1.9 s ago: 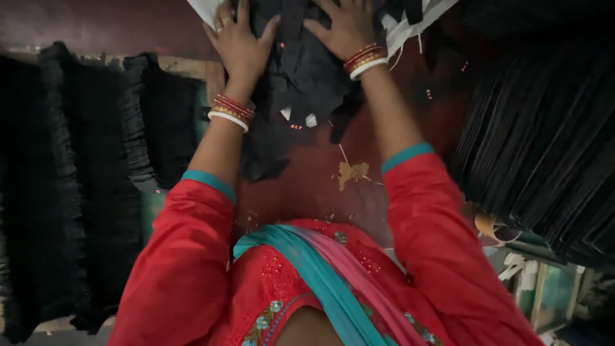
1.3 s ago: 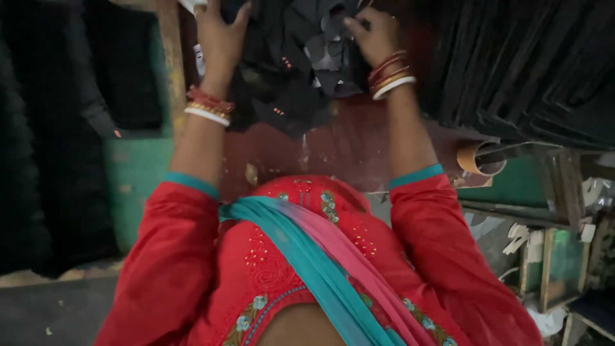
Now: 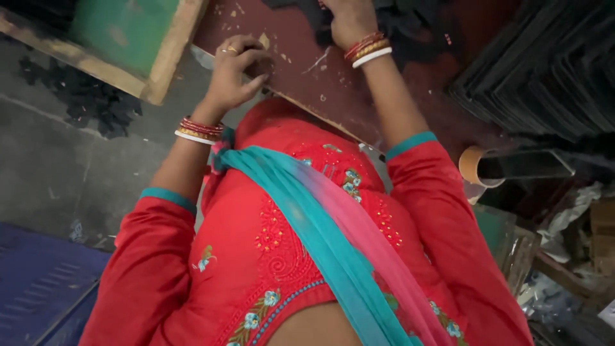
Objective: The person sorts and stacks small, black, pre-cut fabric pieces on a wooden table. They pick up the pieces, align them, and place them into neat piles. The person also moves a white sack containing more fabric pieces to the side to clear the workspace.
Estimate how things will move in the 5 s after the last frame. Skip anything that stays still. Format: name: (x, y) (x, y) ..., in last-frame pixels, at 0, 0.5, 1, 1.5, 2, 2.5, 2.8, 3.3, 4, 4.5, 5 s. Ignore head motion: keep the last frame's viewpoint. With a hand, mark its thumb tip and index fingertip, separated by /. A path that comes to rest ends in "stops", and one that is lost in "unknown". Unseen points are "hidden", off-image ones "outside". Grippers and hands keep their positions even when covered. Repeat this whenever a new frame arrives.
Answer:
stack of small black fabric pieces: hidden hidden (267, 34) (220, 41) (235, 46) (222, 38) (237, 36) (244, 23) (243, 22) (228, 19) (215, 21)
left hand: (264, 77)/(266, 55) (268, 55)/(271, 56) (276, 45)/(286, 45) (237, 34)/(256, 44) (255, 51)/(263, 61) (239, 40)/(247, 45) (255, 40)/(260, 50) (264, 36)/(264, 33) (267, 35)/(271, 43) (246, 24)/(245, 34) (232, 23)/(238, 38)
right hand: (338, 8)/outside (284, 41)/(286, 30) outside (251, 59)/(246, 49) (261, 70)/(258, 49) (308, 44)/(313, 26) (265, 67)/(265, 57) (273, 45)/(274, 36) (269, 64)/(268, 56) (309, 32)/(319, 24) outside

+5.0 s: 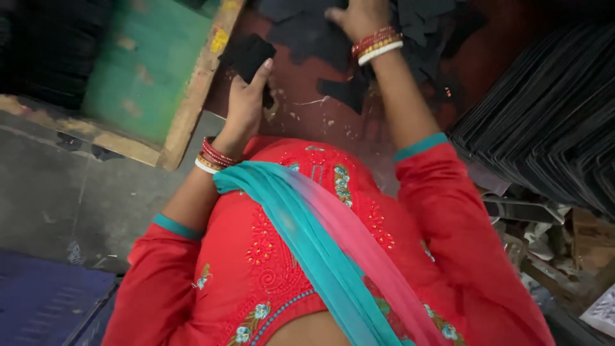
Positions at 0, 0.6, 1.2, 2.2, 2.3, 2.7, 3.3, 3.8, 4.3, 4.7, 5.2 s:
stack of small black fabric pieces: (250, 60) (299, 43) (224, 42) (220, 55) (236, 53) (228, 49) (230, 48) (251, 53) (221, 50) (247, 49) (262, 49)
left hand: (266, 62)/(269, 74) (303, 71)/(278, 30) (246, 47)/(247, 41) (252, 53)/(250, 62) (263, 53)/(257, 59) (256, 54)/(252, 52) (259, 55)/(254, 59) (268, 52)/(272, 62) (255, 58)/(252, 60) (272, 59)/(271, 54) (290, 66)/(266, 46)
right hand: (328, 9)/(345, 2) (320, 27)/(314, 8) (346, 31)/(343, 12) (299, 11)/(304, 4) (296, 10)/(303, 4) (338, 32)/(325, 26) (392, 26)/(396, 13) (355, 16)/(360, 8) (317, 63)/(321, 49) (292, 62)/(291, 46) (303, 48)/(312, 17)

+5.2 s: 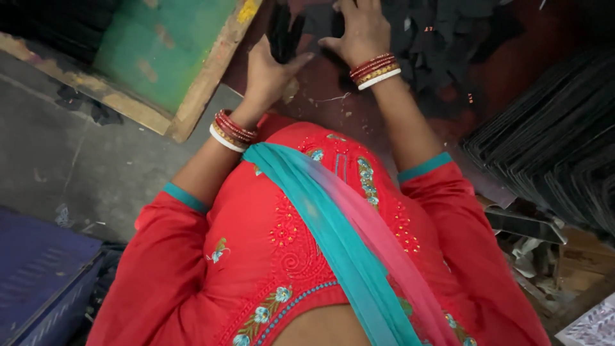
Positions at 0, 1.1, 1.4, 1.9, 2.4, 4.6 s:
stack of small black fabric pieces: (283, 33) (288, 25) (313, 47) (254, 18) (286, 27) (273, 23)
left hand: (309, 55)/(288, 30) (299, 48)/(275, 10) (295, 67)/(291, 26) (287, 53)/(273, 21) (308, 61)/(310, 43) (298, 47)/(298, 40)
right hand: (325, 39)/(341, 7) (345, 23)/(361, 13) (334, 43)/(341, 24) (343, 36)/(336, 21) unknown

